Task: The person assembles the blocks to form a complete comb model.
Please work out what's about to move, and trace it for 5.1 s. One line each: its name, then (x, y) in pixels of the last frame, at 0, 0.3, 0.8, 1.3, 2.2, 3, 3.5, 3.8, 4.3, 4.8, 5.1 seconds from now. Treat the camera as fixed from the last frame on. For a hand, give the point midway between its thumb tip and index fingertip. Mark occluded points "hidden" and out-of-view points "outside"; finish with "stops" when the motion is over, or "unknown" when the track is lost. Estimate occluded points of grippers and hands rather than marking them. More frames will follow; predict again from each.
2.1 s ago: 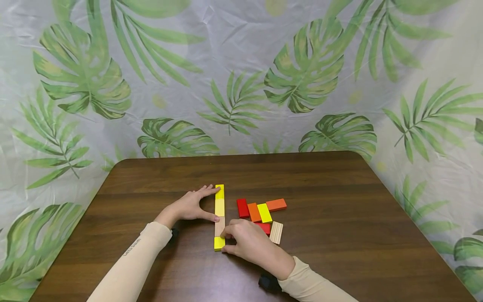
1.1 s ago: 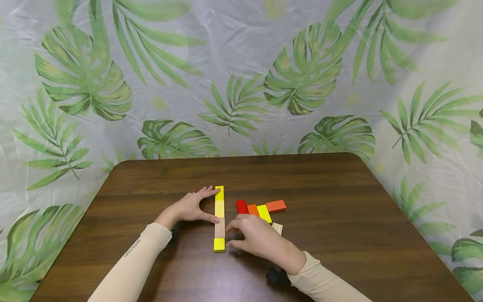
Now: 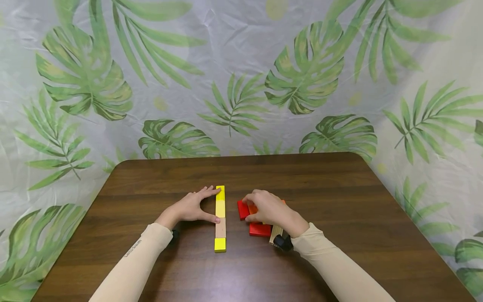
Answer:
red block: (243, 209) (243, 209) (243, 207) (243, 207) (242, 207) (243, 210) (240, 213) (237, 219) (231, 235) (228, 254) (226, 260)
right hand: (249, 211) (249, 211) (248, 208) (248, 208) (248, 207) (248, 210) (246, 214) (244, 220) (238, 236) (235, 255) (233, 260)

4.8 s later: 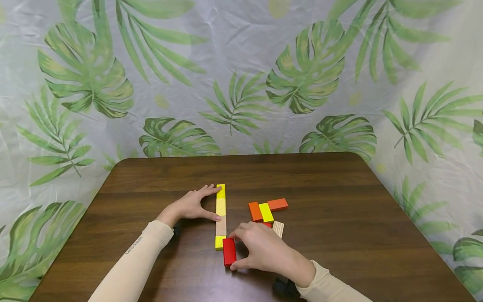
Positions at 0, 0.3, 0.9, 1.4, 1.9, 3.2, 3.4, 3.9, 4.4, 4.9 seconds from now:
red block: (229, 252) (227, 258) (224, 261) stops
right hand: (236, 252) (234, 258) (231, 261) (230, 262) (229, 263) (229, 263) (228, 263) (248, 231) (281, 203) (285, 205)

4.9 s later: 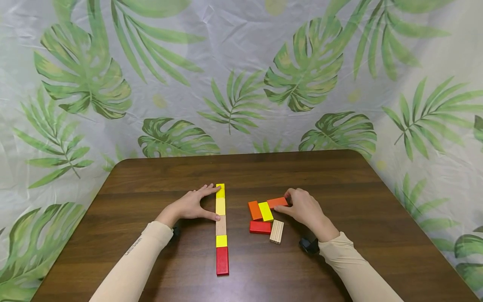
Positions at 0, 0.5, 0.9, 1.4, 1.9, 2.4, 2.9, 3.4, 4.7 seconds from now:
light orange block: (277, 202) (277, 203) (280, 203) (285, 202) stops

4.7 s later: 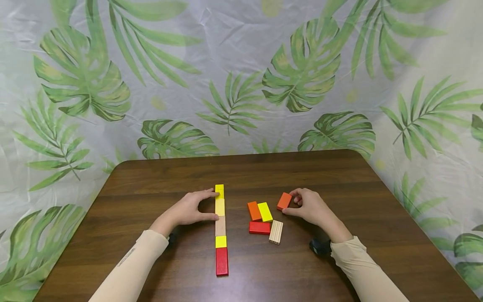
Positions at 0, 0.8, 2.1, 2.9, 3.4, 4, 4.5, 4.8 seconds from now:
light orange block: (284, 201) (274, 206) (240, 259) (224, 288) stops
left hand: (224, 205) (226, 228) (227, 236) unknown
right hand: (291, 203) (281, 209) (247, 260) (233, 287) (231, 288) stops

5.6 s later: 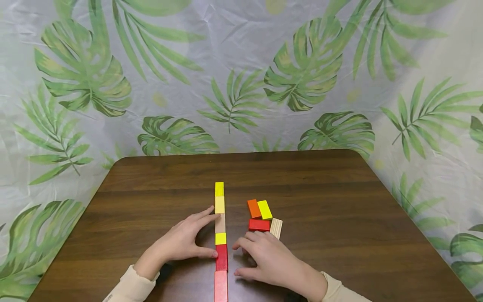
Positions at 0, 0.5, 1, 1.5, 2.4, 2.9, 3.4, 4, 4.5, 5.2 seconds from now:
red block: (260, 225) (260, 225) (260, 225) (259, 224) (259, 225) (257, 220) (250, 201) (242, 187) (236, 185) (233, 185)
left hand: (225, 232) (219, 212) (219, 196) (222, 193) stops
right hand: (240, 260) (262, 227) (268, 223) (267, 226) (268, 227) (266, 221) (259, 203) (249, 189) (244, 186) (240, 185)

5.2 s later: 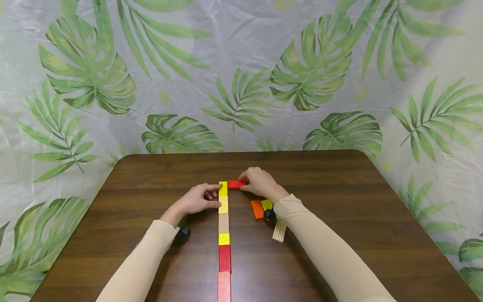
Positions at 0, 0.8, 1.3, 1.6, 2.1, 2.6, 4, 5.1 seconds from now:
right hand: (244, 185) (243, 185) (245, 184) (249, 186) (255, 198) (256, 202) stops

